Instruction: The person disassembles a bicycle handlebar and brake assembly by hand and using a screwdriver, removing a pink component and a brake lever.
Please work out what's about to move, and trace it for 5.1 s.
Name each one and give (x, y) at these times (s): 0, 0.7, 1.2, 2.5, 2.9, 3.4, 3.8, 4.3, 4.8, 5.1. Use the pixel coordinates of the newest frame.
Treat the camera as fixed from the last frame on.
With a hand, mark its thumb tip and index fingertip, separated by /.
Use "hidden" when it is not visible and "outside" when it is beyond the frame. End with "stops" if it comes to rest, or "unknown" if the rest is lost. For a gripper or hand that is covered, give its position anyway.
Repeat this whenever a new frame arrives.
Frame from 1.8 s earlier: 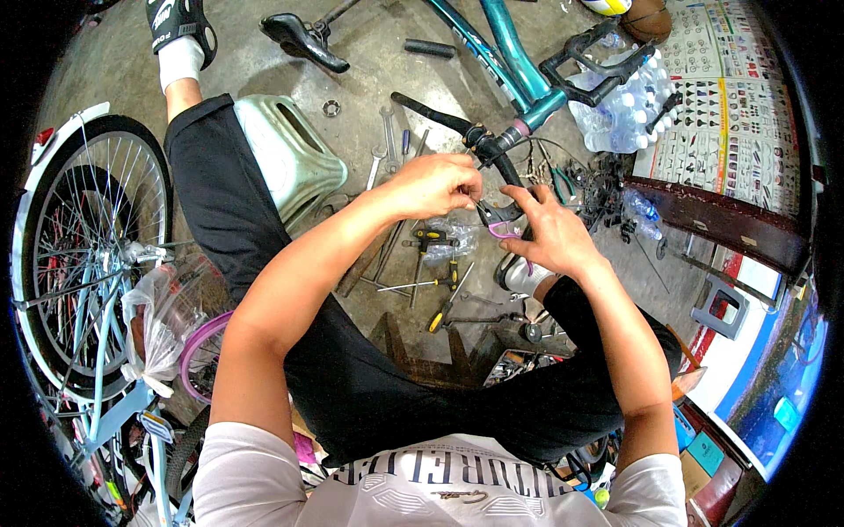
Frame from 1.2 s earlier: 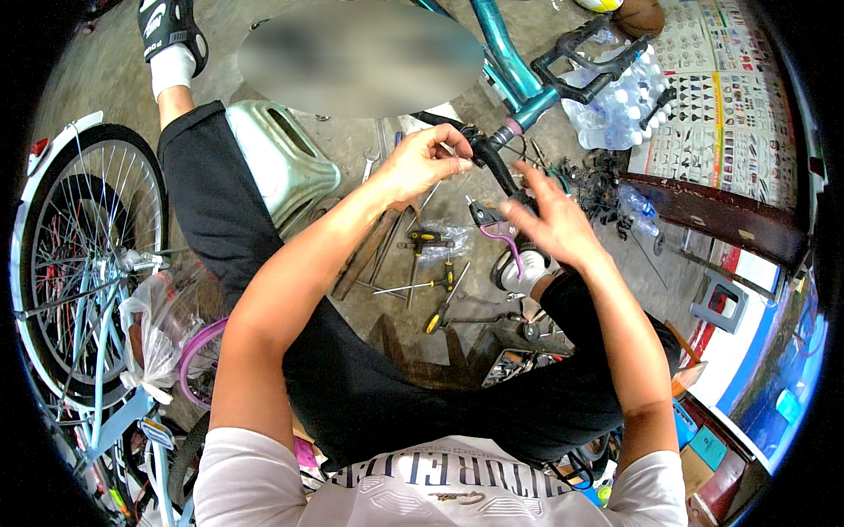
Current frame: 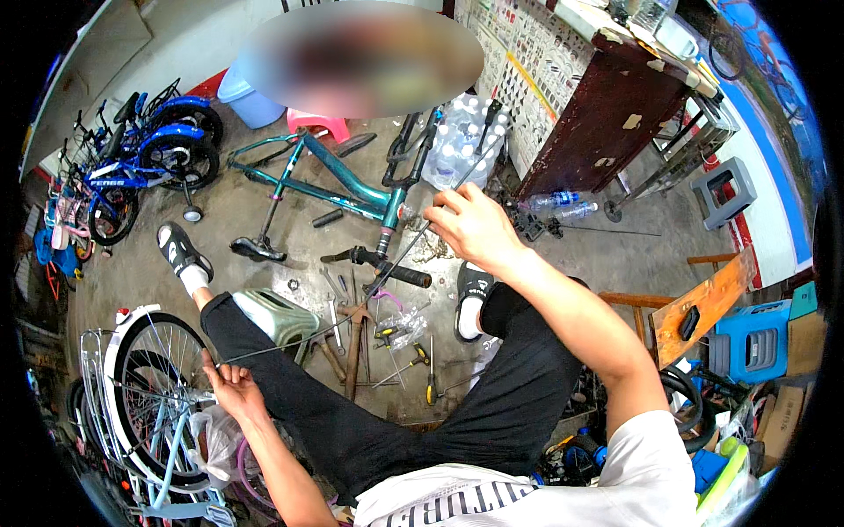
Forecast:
black brake cable: (353, 314) (305, 260) (311, 280) (341, 286) (325, 296) (502, 187) hidden hidden hidden hidden
left hand: (203, 368)/(203, 351) (208, 376)/(214, 357) (199, 366)/(205, 345) (194, 349)/(205, 340) (253, 317)/(267, 308) (341, 311)/(351, 306) (366, 290)/(378, 296) (364, 291)/(392, 288) (386, 347)/(384, 351) (352, 291)/(344, 294)
right hand: (438, 227)/(434, 214) (411, 232)/(417, 222) (420, 231)/(431, 224) (491, 237)/(479, 205) (412, 294)/(396, 270) (530, 182)/(527, 168) (487, 218)/(489, 215) (416, 284)/(421, 266) (422, 277)/(427, 265) (436, 289)/(428, 269)

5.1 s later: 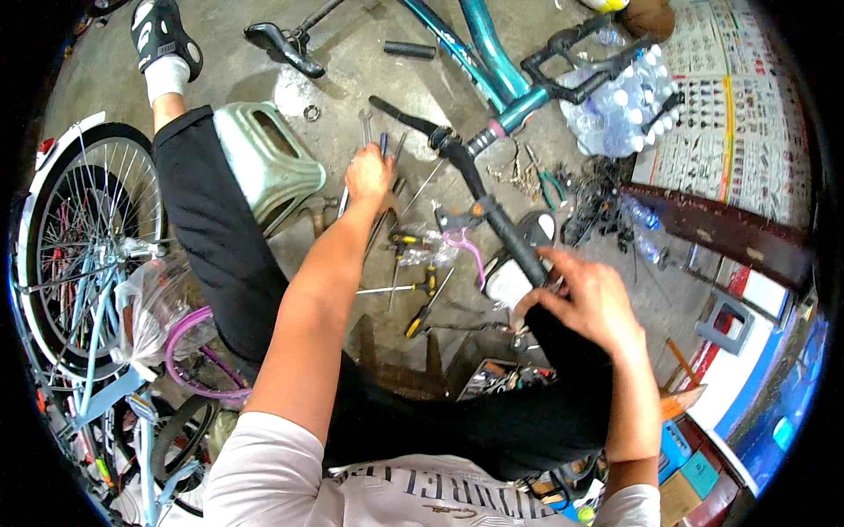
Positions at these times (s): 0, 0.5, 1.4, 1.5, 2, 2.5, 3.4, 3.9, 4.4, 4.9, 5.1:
blue-handled screwdriver: (384, 148) (356, 135) (526, 348) (527, 348) (546, 334) (535, 328) (515, 318) (528, 298) (505, 295) (481, 292) (469, 290)
left hand: (390, 160)/(376, 157) (370, 135)/(361, 129) (495, 314)/(500, 302) (492, 316)/(499, 304) (539, 335)/(529, 327) (557, 301)/(546, 290) (502, 310)/(495, 302) (547, 291)/(530, 294) (559, 287)/(537, 286) (545, 286)/(527, 278) (483, 286)/(467, 273)
right hand: (543, 295)/(548, 257) (547, 248)/(538, 251) (536, 235)/(524, 252) (537, 235)/(525, 252) (535, 238)/(517, 232) (536, 241)/(514, 224) (525, 237)/(509, 224) stops

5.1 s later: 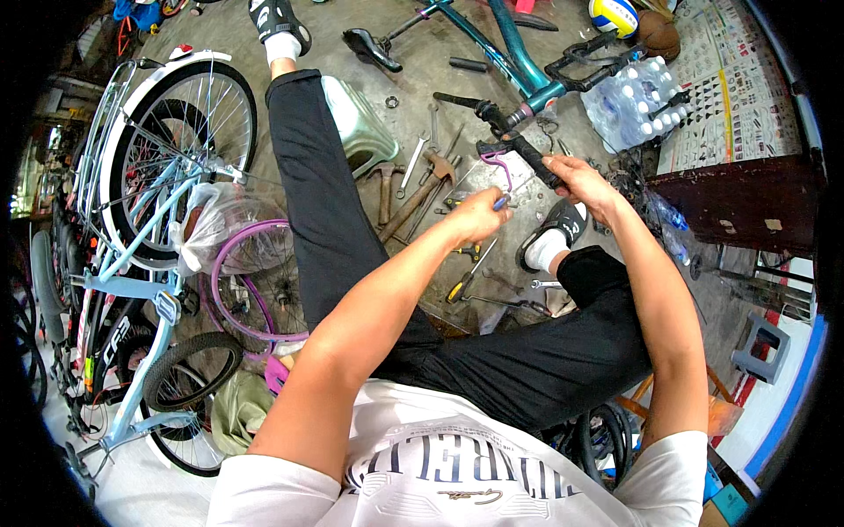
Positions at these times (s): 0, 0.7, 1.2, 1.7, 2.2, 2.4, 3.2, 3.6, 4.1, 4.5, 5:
blue-handled screwdriver: (505, 200) hidden hidden (519, 184) (536, 194) (541, 196) hidden hidden hidden (526, 191) (541, 193)
left hand: (518, 214)/(506, 210) (541, 191)/(561, 206) (550, 184)/(557, 200) (520, 188)/(509, 200) (540, 198)/(538, 215) (546, 202)/(543, 215) (541, 177)/(545, 196) (538, 169)/(544, 190) (488, 145)/(485, 174) (528, 196)/(521, 211) (549, 198)/(542, 212)

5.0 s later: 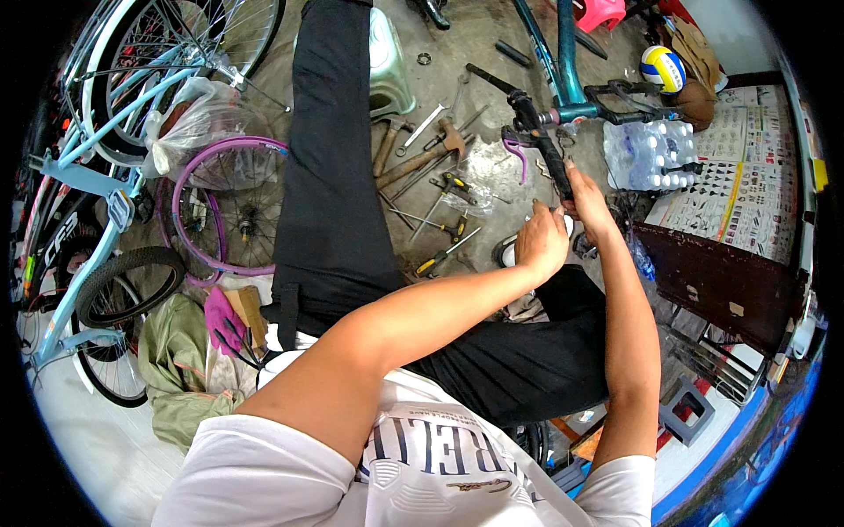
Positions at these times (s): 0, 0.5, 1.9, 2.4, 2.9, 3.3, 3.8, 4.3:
blue-handled screwdriver: (551, 202) hidden hidden hidden hidden (504, 103) (482, 148) (496, 143)
left hand: (558, 209)/(545, 218) (550, 188)/(546, 200) (549, 168)/(534, 174) (540, 159)/(527, 150) (566, 150)/(566, 140) (507, 106)/(494, 114) (487, 158)/(484, 165) (516, 148)/(509, 158)
right hand: (569, 164)/(558, 180) (571, 164)/(558, 184) (569, 161)/(556, 184) (568, 161)/(555, 186) (540, 189)/(569, 171) (550, 168)/(556, 176) (561, 163)/(559, 174) (554, 176)/(549, 182)

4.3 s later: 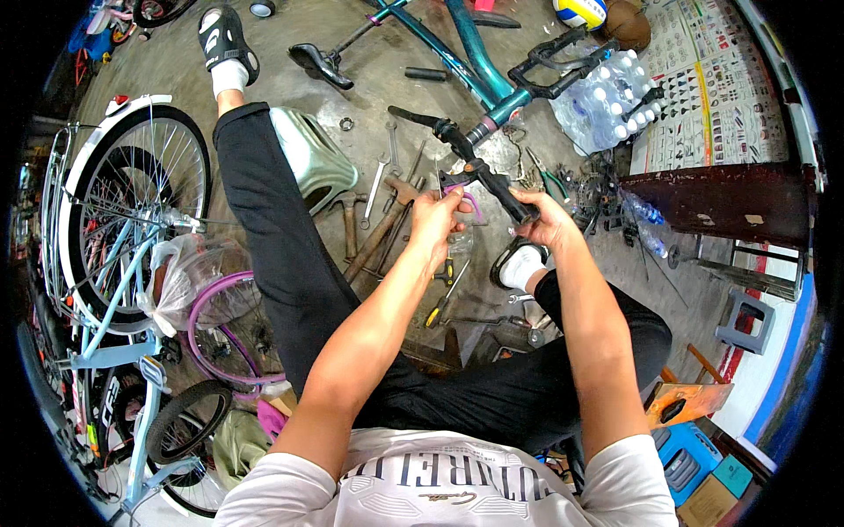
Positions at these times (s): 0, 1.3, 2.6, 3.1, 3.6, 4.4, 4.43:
pink brake lever with black clamp: (458, 188) (458, 188) (479, 190) (493, 190) (491, 192) (511, 155) (511, 153)
blue-handled screwdriver: (439, 188) (403, 233) hidden hidden hidden (411, 245) (411, 245)
left hand: (459, 186)/(460, 195) (406, 247)/(399, 248) (467, 175)/(464, 168) (471, 146)/(469, 171) (482, 149)/(474, 175) (476, 163)/(499, 155) (475, 163)/(498, 155)
right hand: (514, 188)/(511, 195) (533, 243)/(518, 255) (510, 184)/(507, 192) (525, 176)/(519, 174) (521, 178)/(523, 162) (521, 176)/(538, 153) (523, 176)/(542, 152)

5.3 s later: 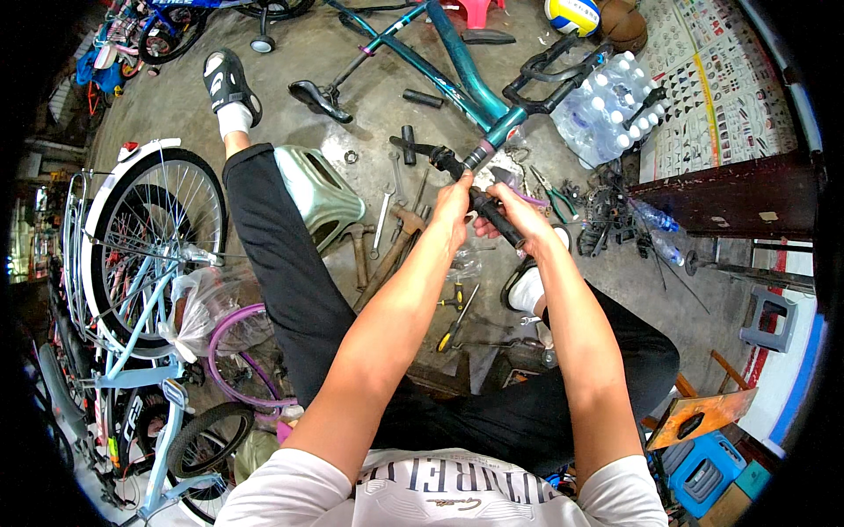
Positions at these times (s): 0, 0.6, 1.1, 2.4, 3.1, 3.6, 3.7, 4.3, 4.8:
pink brake lever with black clamp: (508, 195) (524, 209) (538, 234) (464, 247) (457, 264) (459, 253) (459, 254) (470, 257) (456, 258)
black bicycle handlebar: (458, 169) (460, 170) (461, 168) (445, 195) stops
left hand: (467, 167)/(476, 186) (468, 170)/(477, 190) (468, 169)/(473, 188) (441, 255)/(455, 241) (440, 272)/(447, 238) (441, 279)/(419, 223) (438, 280)/(413, 226) (445, 282)/(428, 237) (434, 267)/(436, 233)
right hand: (492, 184)/(478, 201) (506, 200)/(493, 221) (520, 253)/(537, 246) (472, 287)/(487, 253) (477, 235)/(474, 228) (502, 240)/(496, 222) (510, 242)/(505, 223) (528, 230)/(515, 214) (497, 230)/(490, 229)

